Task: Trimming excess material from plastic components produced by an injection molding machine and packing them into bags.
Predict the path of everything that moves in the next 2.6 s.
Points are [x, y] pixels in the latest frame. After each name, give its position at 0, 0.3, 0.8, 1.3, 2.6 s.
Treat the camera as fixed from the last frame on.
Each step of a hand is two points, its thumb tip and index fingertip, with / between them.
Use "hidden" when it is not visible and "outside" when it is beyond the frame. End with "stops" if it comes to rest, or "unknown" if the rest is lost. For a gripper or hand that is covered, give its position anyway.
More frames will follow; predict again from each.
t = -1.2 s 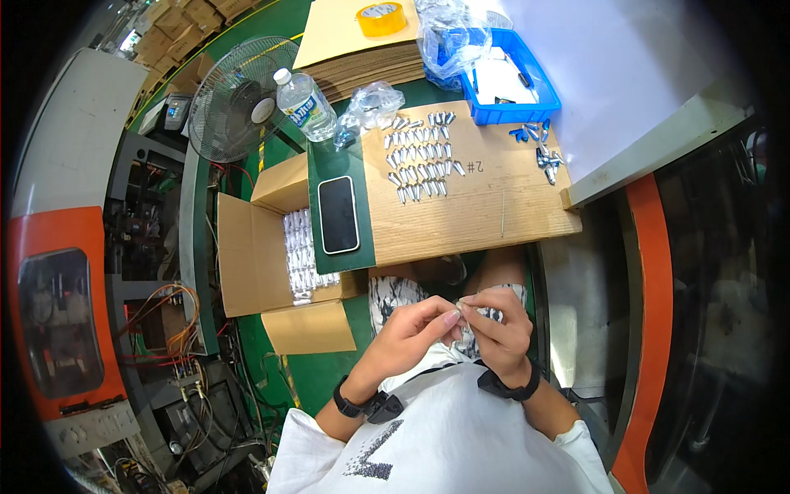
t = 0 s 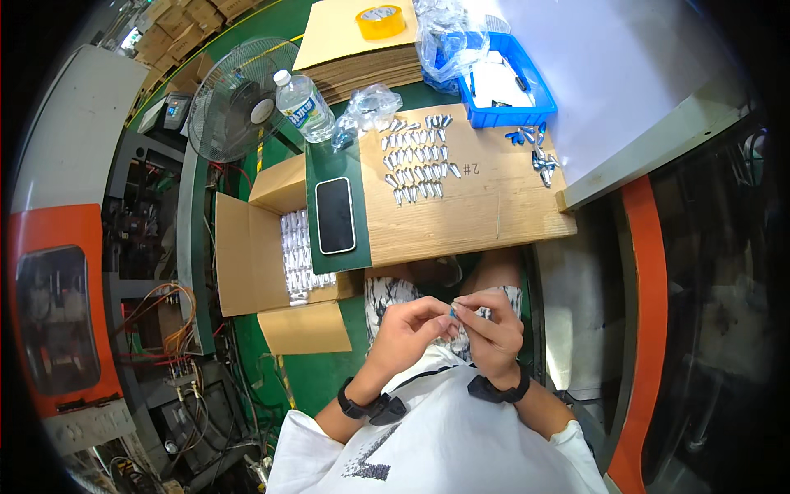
small silver plastic part: [453, 312] [444, 310] [441, 306] [461, 271] [458, 188]
small blue plastic trim piece: [452, 312] [445, 311] [436, 308] [444, 282] [379, 276]
left hand: [445, 321]/[452, 319] [437, 314]/[441, 313] [430, 310]/[430, 309] [431, 289]/[435, 289] [371, 282]/[375, 281]
right hand: [459, 323]/[456, 309] [460, 314]/[449, 309] [442, 322]/[437, 295] [468, 275]/[458, 259] [459, 186]/[462, 180]

